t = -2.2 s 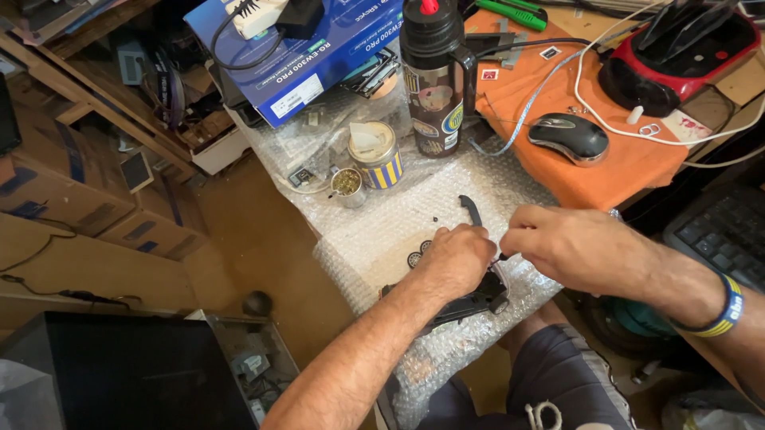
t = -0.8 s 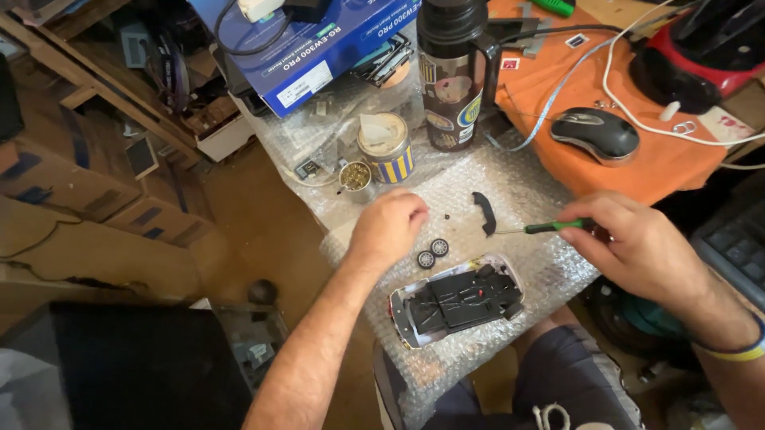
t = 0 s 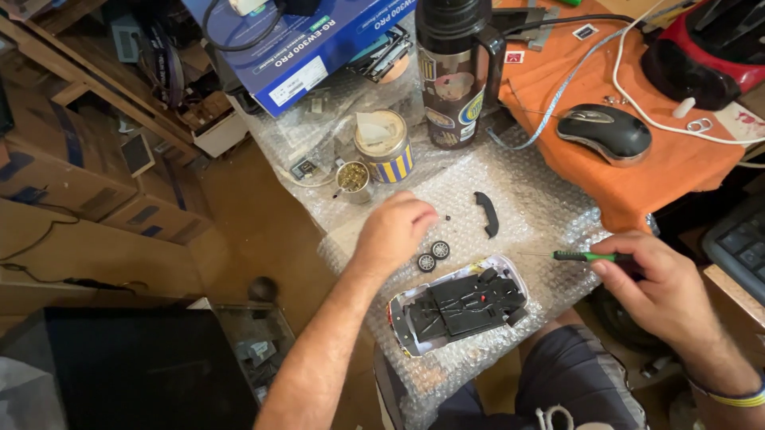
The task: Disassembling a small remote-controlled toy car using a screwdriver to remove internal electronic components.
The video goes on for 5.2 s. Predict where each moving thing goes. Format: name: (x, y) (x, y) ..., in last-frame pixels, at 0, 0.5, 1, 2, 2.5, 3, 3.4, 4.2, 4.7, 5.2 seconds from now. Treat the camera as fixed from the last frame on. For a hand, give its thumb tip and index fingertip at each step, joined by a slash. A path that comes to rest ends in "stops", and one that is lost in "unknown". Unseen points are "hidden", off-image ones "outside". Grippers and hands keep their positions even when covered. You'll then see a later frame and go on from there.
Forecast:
green and black screwdriver: (583, 256) (614, 270) (622, 274) (623, 278) (629, 279) (622, 292) (512, 309) (449, 327) (422, 326) hidden
toy car with black chassis: (458, 306) (458, 306) (458, 306) (458, 306) (458, 306) (462, 307) (461, 306) (452, 306) (431, 316) (423, 323)
left hand: (439, 219)/(438, 219) (504, 270)/(507, 270) (486, 275)/(497, 270) (436, 227)/(438, 230) (452, 212)/(445, 220) (422, 356)/(404, 303) (434, 366)/(383, 289) (434, 370)/(395, 289) stops
right hand: (598, 268)/(598, 251) (629, 280)/(630, 265) (639, 285)/(640, 271) (642, 288)/(642, 271) (643, 287)/(645, 271) (635, 301)/(644, 285) (537, 323)/(535, 298) (465, 337)/(466, 319) (430, 338)/(439, 316) (424, 343)/(425, 339)

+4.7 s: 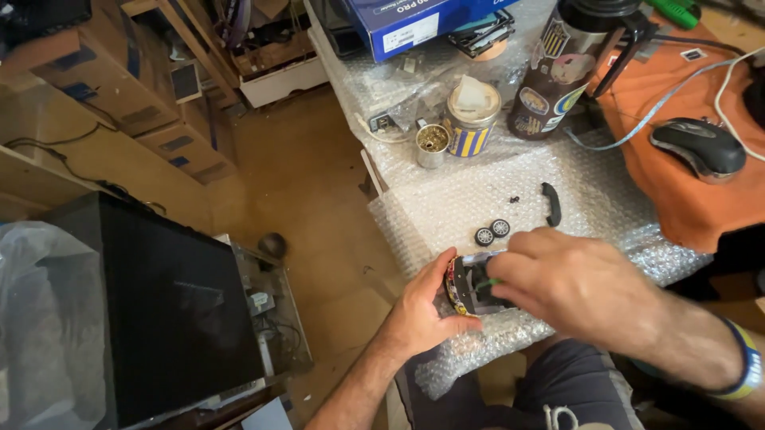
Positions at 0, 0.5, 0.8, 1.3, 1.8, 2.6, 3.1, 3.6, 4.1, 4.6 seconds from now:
green and black screwdriver: (490, 283) hidden hidden hidden hidden hidden hidden (492, 287) (553, 239) (684, 257)
toy car with black chassis: (484, 284) (477, 287) (476, 284) (476, 286) (470, 288) (474, 285) (474, 286) (484, 286) (514, 280) (514, 280)
left hand: (480, 330)/(453, 251) (480, 330)/(456, 251) (479, 327)/(455, 250) (479, 329)/(454, 250) (479, 327)/(452, 249) (477, 328)/(450, 249) (476, 328)/(447, 251) (465, 304)/(460, 280) (449, 270)/(452, 262) (469, 197)/(461, 203)
right hand: (497, 295)/(509, 276) (495, 295)/(495, 293) (476, 294)/(507, 277) (488, 296)/(501, 286) (491, 303)/(490, 290) (484, 299)/(504, 281) (507, 297)/(491, 290) (525, 289)/(500, 285) (583, 259)/(563, 235) (697, 266)/(698, 244)

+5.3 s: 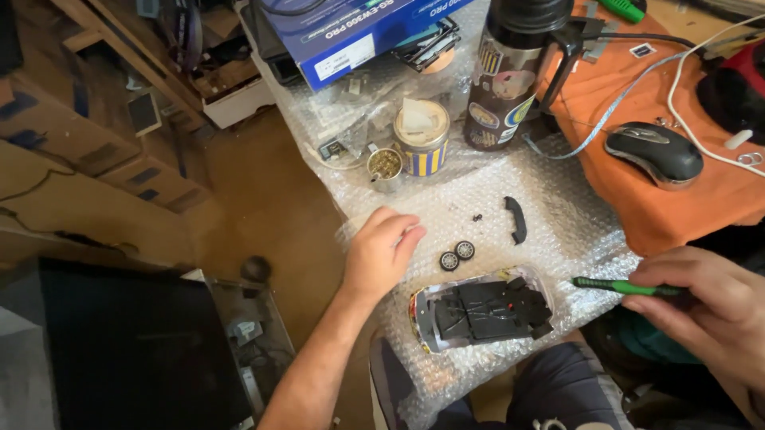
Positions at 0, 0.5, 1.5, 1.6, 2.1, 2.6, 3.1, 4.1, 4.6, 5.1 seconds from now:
green and black screwdriver: (617, 285) (473, 309) (452, 312) (442, 312) hidden hidden hidden hidden hidden (485, 296)
toy car with black chassis: (482, 311) (471, 316) (456, 319) (450, 321) (455, 323) (461, 321) (459, 321) (466, 320) (468, 322) (483, 315)
left hand: (422, 231)/(421, 225) (440, 392)/(401, 284) (444, 373)/(414, 290) (444, 371)/(413, 290) (444, 368)/(414, 288) (444, 368)/(412, 287) (443, 367)/(412, 286) (445, 366)/(411, 284) (443, 371)/(408, 284) (421, 320)/(421, 316)
right hand: (628, 305)/(634, 274) (485, 319)/(485, 299) (449, 338)/(488, 301) (442, 333)/(473, 308) (436, 322)/(462, 293) (433, 318)/(455, 285) (429, 316)/(458, 299) (452, 310)/(454, 295) (462, 308)/(454, 301) (496, 310)/(487, 290)

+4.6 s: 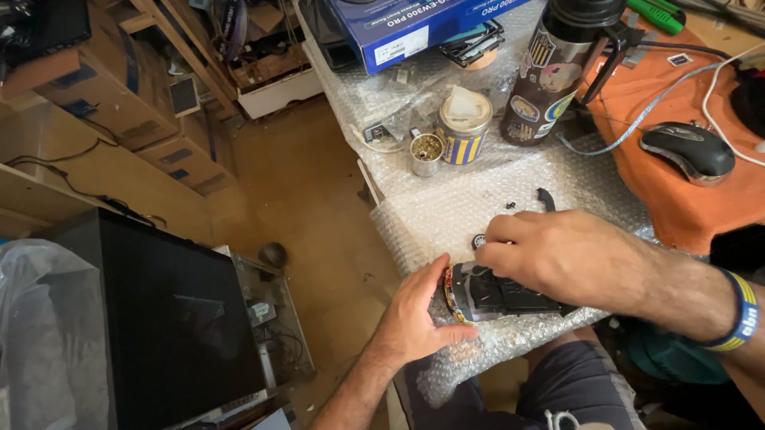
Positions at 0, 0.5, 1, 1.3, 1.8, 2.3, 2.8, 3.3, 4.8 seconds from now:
green and black screwdriver: hidden (528, 259) (633, 283) (663, 294) (642, 263) (616, 252) (622, 255) stops
toy car with black chassis: (500, 296) (515, 291) (515, 291) (515, 291) (515, 291) (515, 291) (516, 295) (513, 295) (496, 291)
left hand: (476, 337)/(445, 256) (460, 284)/(460, 280) (446, 283)/(446, 295) (448, 281)/(447, 290) (491, 201)/(483, 210) (487, 218)/(481, 207) (472, 338)/(475, 264) (469, 342)/(488, 270) (471, 331)/(480, 260)
right hand: (504, 271)/(496, 265) (538, 271)/(530, 254) (645, 296)/(641, 271) (668, 307)/(669, 285) (643, 277)/(657, 266) (620, 265)/(633, 256) (622, 282)/(645, 264) (616, 289)/(639, 272) (508, 324)/(497, 276)

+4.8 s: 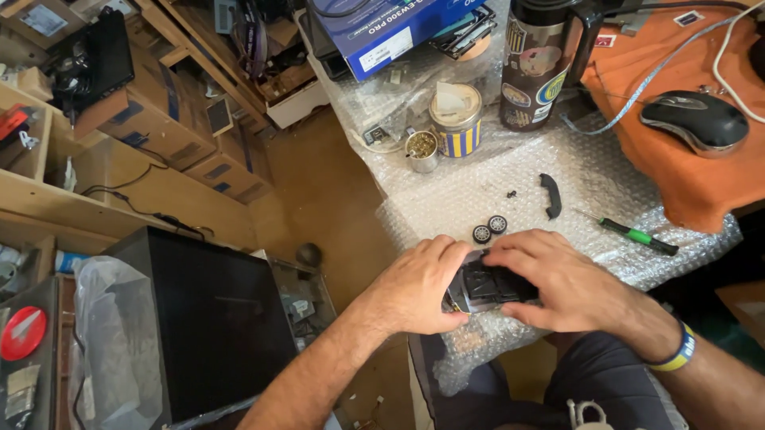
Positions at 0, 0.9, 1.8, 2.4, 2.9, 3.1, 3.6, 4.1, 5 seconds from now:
toy car with black chassis: (495, 281) (493, 278) (492, 283) (496, 271) (510, 275) stops
left hand: (464, 320)/(470, 252) (461, 322)/(460, 259) (458, 304)/(457, 283) (446, 271)/(454, 274) (447, 276)/(448, 277) (448, 293)/(452, 277) (450, 311)/(449, 288) (452, 312)/(450, 286) (456, 322)/(448, 292)
right hand: (501, 313)/(489, 266) (486, 306)/(480, 259) (486, 310)/(476, 262) (477, 322)/(478, 286) (467, 328)/(469, 312) (472, 322)/(466, 330) (473, 328)/(473, 344) (474, 336)/(483, 319) (474, 324)/(473, 335)

